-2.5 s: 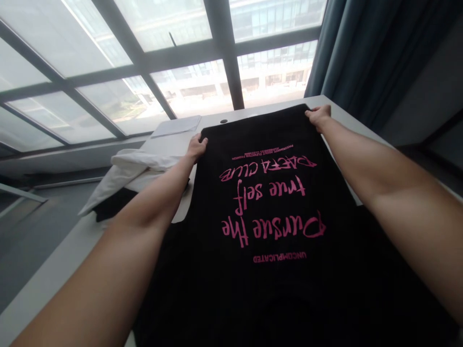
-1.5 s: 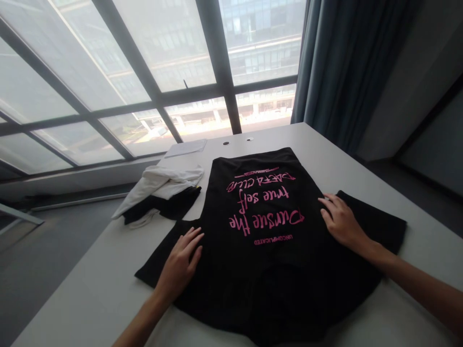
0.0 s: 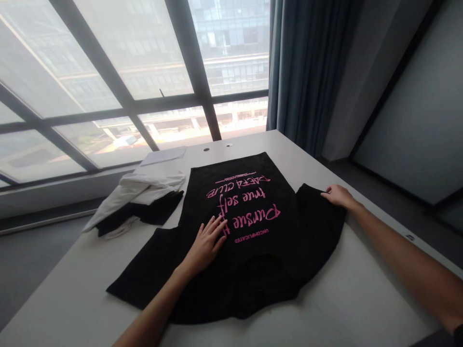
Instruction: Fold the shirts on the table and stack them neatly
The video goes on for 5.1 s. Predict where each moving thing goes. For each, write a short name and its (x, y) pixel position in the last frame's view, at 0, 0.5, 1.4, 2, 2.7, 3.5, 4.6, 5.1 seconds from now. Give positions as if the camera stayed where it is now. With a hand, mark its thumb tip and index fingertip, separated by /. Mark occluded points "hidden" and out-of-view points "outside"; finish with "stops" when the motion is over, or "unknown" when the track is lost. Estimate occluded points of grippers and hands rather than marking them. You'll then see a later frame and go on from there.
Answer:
left hand: (223, 235)/(227, 220) (223, 238)/(228, 223) (224, 238)/(228, 224) (224, 240)/(228, 224) (218, 222)/(214, 209) (230, 181)/(229, 176) (190, 165)/(197, 162) (189, 167)/(197, 166)
right hand: (322, 193)/(326, 193) (342, 191)/(345, 191) (286, 200)/(285, 188) (252, 179)/(258, 172) (254, 176)/(259, 169) (251, 169)/(252, 168) (280, 147)/(273, 148) (263, 151)/(255, 153)

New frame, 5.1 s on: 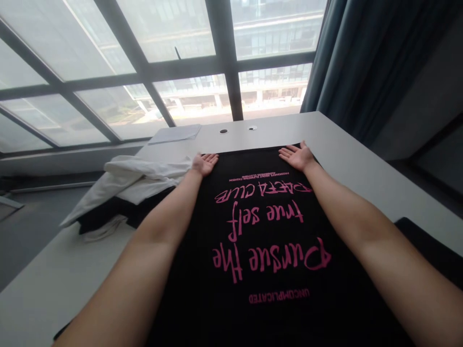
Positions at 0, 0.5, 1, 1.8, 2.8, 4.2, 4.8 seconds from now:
left hand: (199, 154)/(209, 153) (228, 157)/(238, 153) (218, 164)/(237, 154) (205, 219)/(227, 208) outside (145, 256)/(143, 254) (164, 283)/(168, 255)
right hand: (302, 142)/(288, 143) (272, 148)/(260, 151) (278, 159)/(267, 159) (307, 219)/(295, 218) (305, 324)/(288, 290) (307, 317)/(294, 281) (308, 318)/(294, 282)

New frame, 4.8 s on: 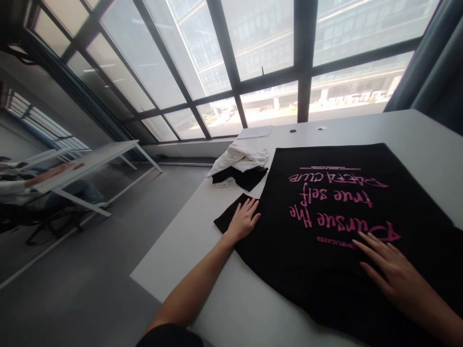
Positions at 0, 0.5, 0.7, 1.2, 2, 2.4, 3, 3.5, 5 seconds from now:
left hand: (259, 212)/(260, 200) (241, 208)/(241, 199) (227, 215)/(223, 214) (222, 217)/(220, 215) (264, 219)/(263, 203) (249, 207)/(250, 197) (261, 218)/(263, 204) (306, 216)/(314, 203) (359, 244)/(377, 233)
right hand: (362, 266)/(352, 242) (362, 266)/(353, 242) (362, 266)/(353, 243) (363, 267)/(353, 242) (360, 265)/(352, 241) (360, 265)/(351, 241) (359, 261)/(350, 239) (461, 234)/(447, 215) (433, 228)/(444, 210)

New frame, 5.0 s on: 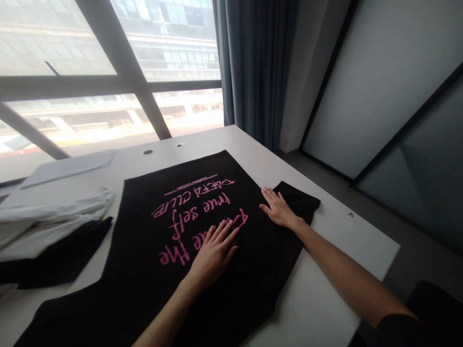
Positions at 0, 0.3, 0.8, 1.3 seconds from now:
right hand: (260, 204)/(260, 190) (273, 198)/(274, 186) (296, 187)/(298, 177) (284, 196)/(288, 186)

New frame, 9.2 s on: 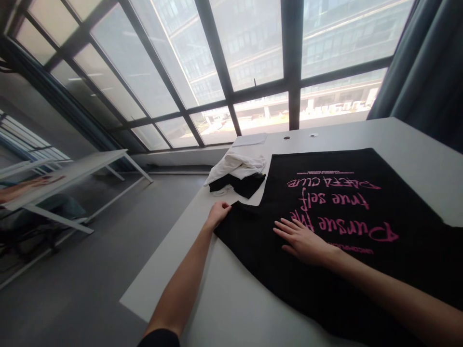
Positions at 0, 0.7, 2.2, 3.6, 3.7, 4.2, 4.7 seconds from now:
right hand: (284, 247)/(272, 231) (254, 225)/(250, 211) (447, 222)/(432, 208) (420, 250)/(417, 225) (419, 250)/(415, 226) outside outside

